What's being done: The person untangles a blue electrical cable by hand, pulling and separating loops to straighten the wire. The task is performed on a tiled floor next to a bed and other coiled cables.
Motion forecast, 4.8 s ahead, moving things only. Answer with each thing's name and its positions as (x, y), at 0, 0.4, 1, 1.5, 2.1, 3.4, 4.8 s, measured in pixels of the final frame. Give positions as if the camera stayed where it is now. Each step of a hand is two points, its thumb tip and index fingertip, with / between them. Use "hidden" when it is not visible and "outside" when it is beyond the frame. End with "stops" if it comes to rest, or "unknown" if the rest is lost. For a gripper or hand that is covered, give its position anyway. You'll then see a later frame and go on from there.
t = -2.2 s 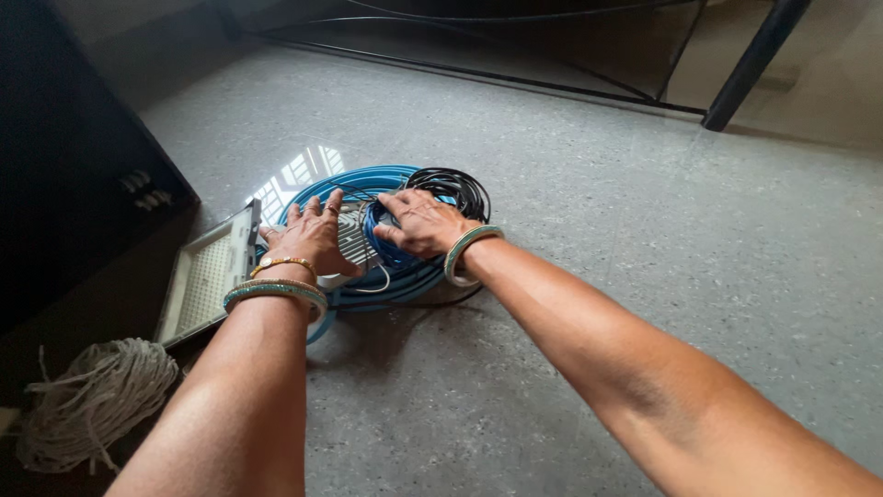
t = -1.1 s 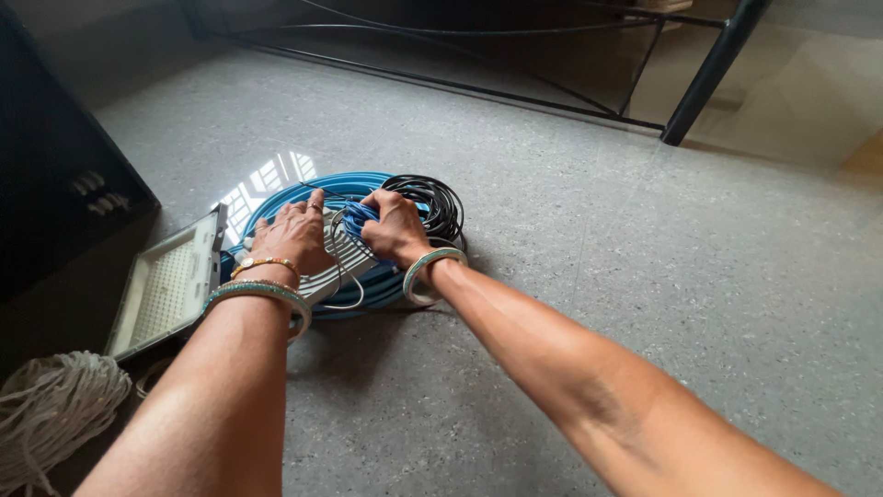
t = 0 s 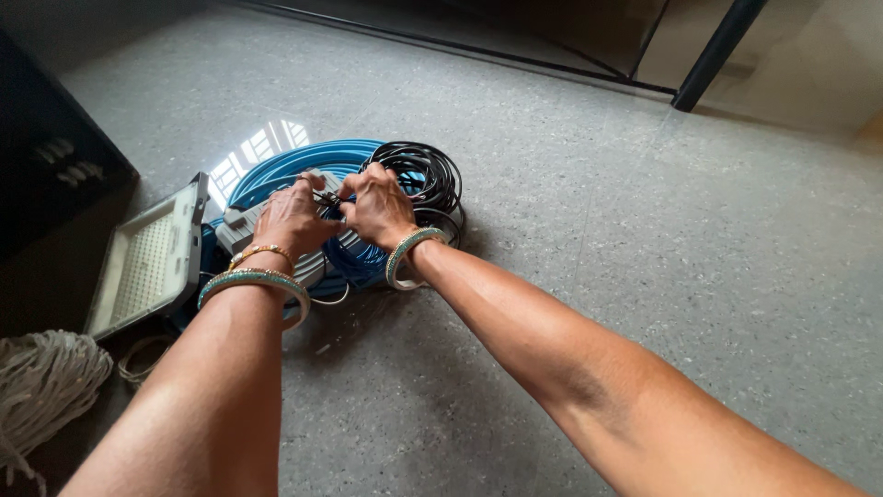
thin blue electrical cable: (353, 246) (358, 257) (424, 254) (447, 289) (441, 317) stops
grey ribbed floodlight: (287, 239) (297, 252) (366, 257) (386, 300) (377, 315) (389, 315) (379, 333)
left hand: (345, 227)/(318, 182) (340, 235)/(321, 212) (412, 224)/(394, 193) (426, 271)/(400, 226) (422, 290)/(410, 239) (431, 298)/(434, 275) (420, 277)/(417, 270)
right hand: (341, 210)/(344, 198) (351, 215)/(348, 206) (429, 204)/(407, 191) (433, 250)/(429, 243) (453, 272)/(447, 269) (457, 290)/(458, 292) (396, 201)/(399, 204)

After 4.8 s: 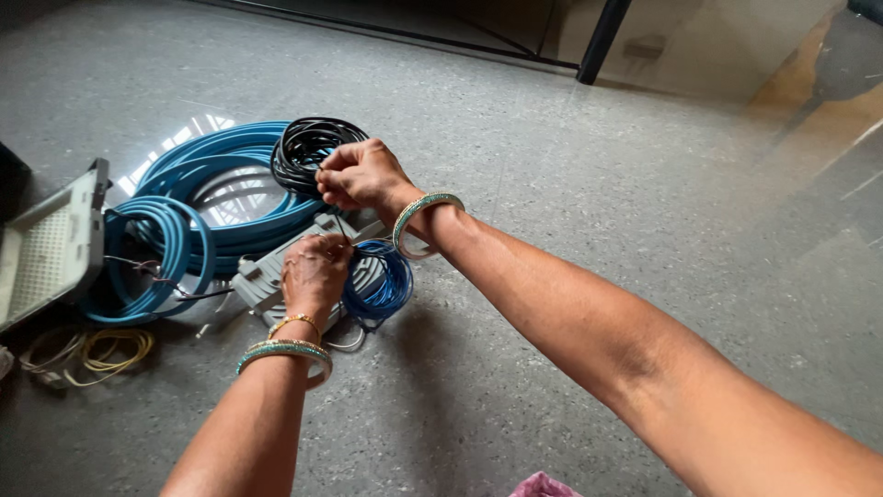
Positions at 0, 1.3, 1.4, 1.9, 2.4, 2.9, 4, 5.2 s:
thin blue electrical cable: (375, 280) (359, 288) (357, 288) (362, 282) (366, 281) (366, 287) stops
left hand: (351, 248)/(346, 242) (319, 198)/(321, 207) (314, 199)/(318, 206) (340, 194)/(338, 194) (299, 170)/(303, 179) (295, 219)/(312, 192) (334, 244)/(353, 246) (342, 237)/(340, 240)
right hand: (313, 172)/(316, 176) (343, 267)/(347, 246) (343, 269)/(341, 245) (338, 257)/(347, 239) (378, 265)/(364, 240) (348, 258)/(343, 254) (370, 225)/(372, 230) (349, 252)/(357, 243)

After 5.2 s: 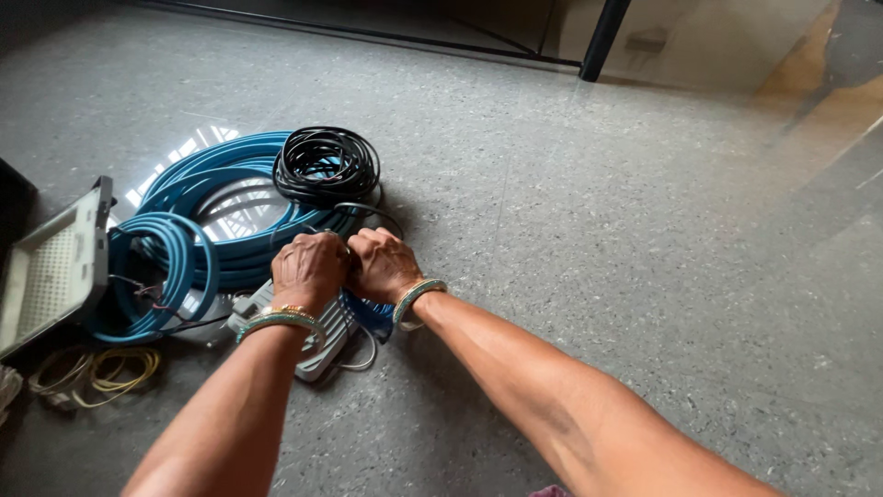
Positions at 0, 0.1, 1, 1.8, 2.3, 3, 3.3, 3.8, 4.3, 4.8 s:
thin blue electrical cable: (370, 304) (374, 306) (371, 297) (385, 296) (393, 302) (407, 265) (474, 196) (479, 173) (489, 148) (472, 125)
left hand: (340, 253)/(337, 255) (332, 249)/(325, 256) (335, 250)/(332, 245) (366, 214)/(398, 169) (371, 271)/(361, 239) (338, 249)/(338, 242) (324, 246)/(329, 247) (472, 221)/(463, 217) (314, 228)/(304, 249) (454, 178)/(456, 196)
right hand: (347, 267)/(355, 258) (355, 276)/(353, 266) (345, 255)/(340, 253) (395, 180)/(392, 217) (400, 280)/(423, 297) (379, 243)/(387, 245) (479, 175)/(477, 178) (464, 170)/(471, 169) (507, 125)/(513, 131) (468, 108)/(461, 98)

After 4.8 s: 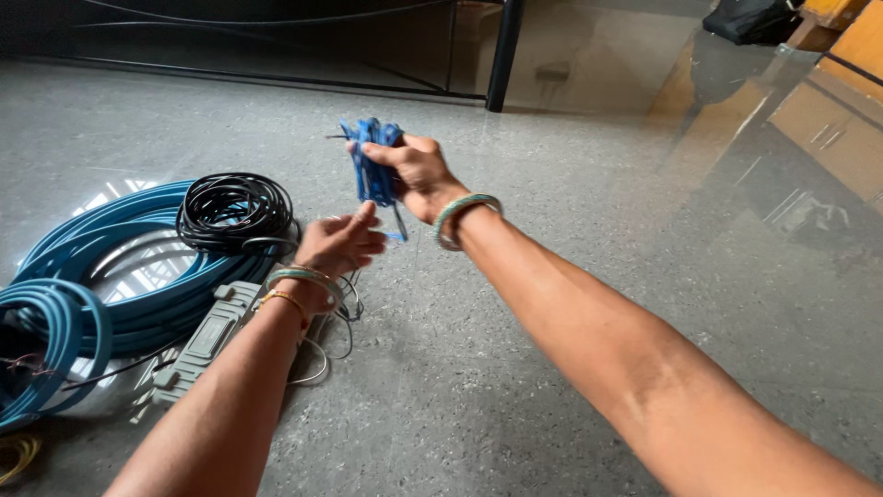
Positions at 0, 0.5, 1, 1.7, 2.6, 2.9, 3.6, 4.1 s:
thin blue electrical cable: (375, 162) (360, 156) (383, 220) (426, 264) (417, 272) (391, 259) (400, 260) (385, 291)
left hand: (366, 210)/(374, 226) (393, 227)/(388, 219) (260, 132)/(278, 141) (233, 46)/(265, 50) (321, 151)/(333, 170) (270, 90)/(283, 114) (315, 208)/(299, 157) (268, 104)/(289, 124)
right hand: (368, 147)/(362, 139) (351, 135)/(352, 138) (366, 177)/(394, 205) (350, 190)/(363, 174) (288, 112)/(281, 117) (312, 149)/(297, 112) (285, 116)/(302, 143) (305, 142)/(306, 169)

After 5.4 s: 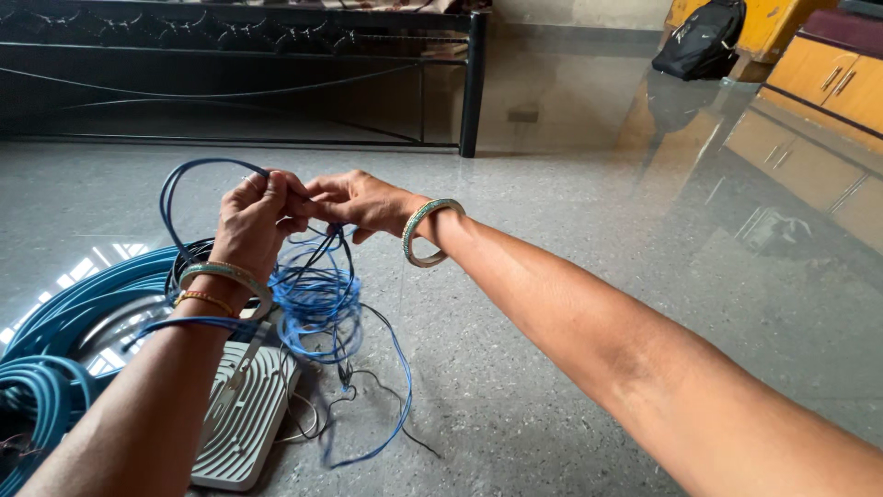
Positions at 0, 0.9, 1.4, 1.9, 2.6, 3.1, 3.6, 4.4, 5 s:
thin blue electrical cable: (317, 297) (387, 256) (388, 264) (352, 281) (298, 268) (357, 260) (336, 220) (376, 285) (382, 271)
left hand: (277, 172)/(296, 188) (232, 355)/(223, 359) (272, 193)/(266, 139) (331, 211)/(320, 212) (252, 182)/(266, 193) (231, 211)/(241, 216) (268, 248)/(272, 258) (212, 170)/(236, 180) (254, 218)/(265, 227)
right hand: (306, 209)/(297, 201) (360, 162)/(373, 184) (370, 212)/(372, 218) (327, 229)/(318, 218) (356, 220)/(356, 203) (356, 235)/(363, 236) (348, 181)/(341, 180) (350, 220)/(344, 215) (352, 187)/(353, 197)

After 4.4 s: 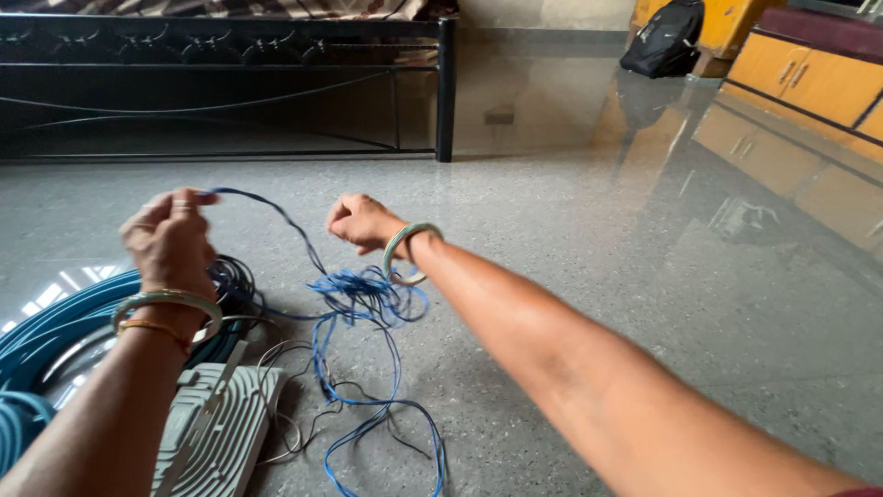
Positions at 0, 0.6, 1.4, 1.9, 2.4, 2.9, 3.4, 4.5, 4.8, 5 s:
thin blue electrical cable: (362, 295) (368, 281) (318, 239) (324, 239) (353, 236) (308, 264) (346, 209) (402, 214) (349, 311) (354, 304)
left hand: (190, 188)/(215, 196) (236, 233)/(247, 242) (298, 236)/(301, 247) (286, 206)/(287, 210) (285, 238)/(295, 245) (271, 190)/(265, 189) (295, 217)/(305, 229) (244, 195)/(251, 196) (307, 204)/(303, 207) (266, 169)/(266, 173)
right hand: (334, 231)/(328, 227) (334, 198)/(336, 208) (329, 244)/(307, 206) (309, 208)/(308, 197) (377, 211)/(375, 214) (306, 224)/(314, 222) (364, 155)/(363, 160) (448, 195)/(444, 205) (338, 172)/(330, 183) (300, 198)/(313, 228)

